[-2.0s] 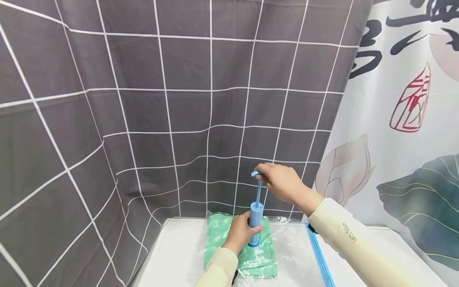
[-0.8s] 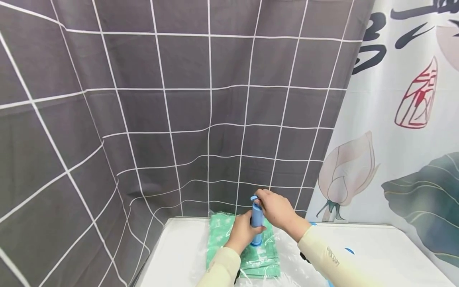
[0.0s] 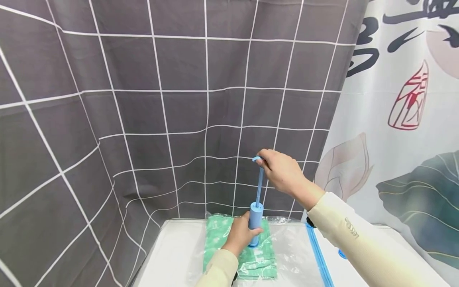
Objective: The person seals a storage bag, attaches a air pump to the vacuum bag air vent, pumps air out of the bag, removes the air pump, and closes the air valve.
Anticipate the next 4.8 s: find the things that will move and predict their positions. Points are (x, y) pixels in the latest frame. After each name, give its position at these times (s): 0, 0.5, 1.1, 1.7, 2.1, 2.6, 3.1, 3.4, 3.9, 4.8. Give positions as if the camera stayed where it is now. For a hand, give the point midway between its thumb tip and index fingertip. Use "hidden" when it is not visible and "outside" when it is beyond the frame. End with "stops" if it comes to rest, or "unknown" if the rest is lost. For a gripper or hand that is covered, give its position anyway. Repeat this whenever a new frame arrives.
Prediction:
right hand: (261, 162) (256, 192) (257, 203) (264, 164) (258, 181) (256, 203) (258, 193) (261, 167) (258, 178) (257, 198)

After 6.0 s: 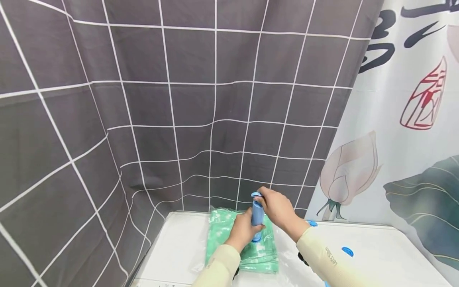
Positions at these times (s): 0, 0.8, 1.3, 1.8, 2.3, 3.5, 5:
right hand: (259, 200) (261, 197) (266, 165) (263, 190) (260, 199) (261, 187) (267, 174)

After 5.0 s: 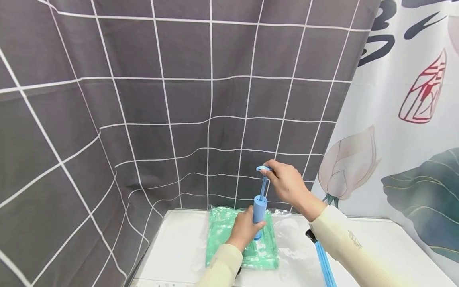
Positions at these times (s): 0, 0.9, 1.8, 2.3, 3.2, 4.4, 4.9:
left hand: (264, 218) (263, 217) (263, 218) (226, 230) (219, 236) stops
right hand: (265, 171) (260, 195) (261, 207) (259, 207) (261, 208) (261, 213) (260, 214)

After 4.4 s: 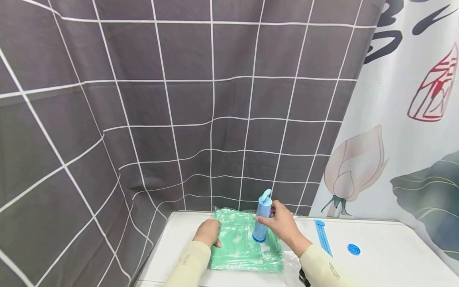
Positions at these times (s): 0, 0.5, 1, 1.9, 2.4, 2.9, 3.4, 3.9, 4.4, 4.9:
right hand: (265, 214) (265, 216) (264, 209) (265, 207) (264, 204) (265, 207) (265, 207) (266, 205) (265, 206) (262, 212)

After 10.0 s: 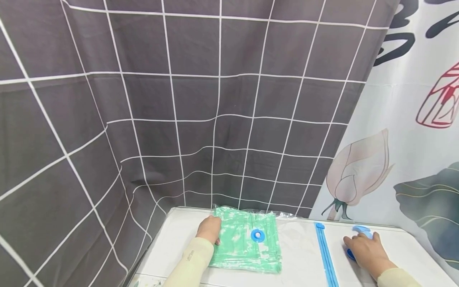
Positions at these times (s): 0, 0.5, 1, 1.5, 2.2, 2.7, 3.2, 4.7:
round blue valve cap: (351, 254) (315, 244) (280, 233) (262, 234) (256, 234) stops

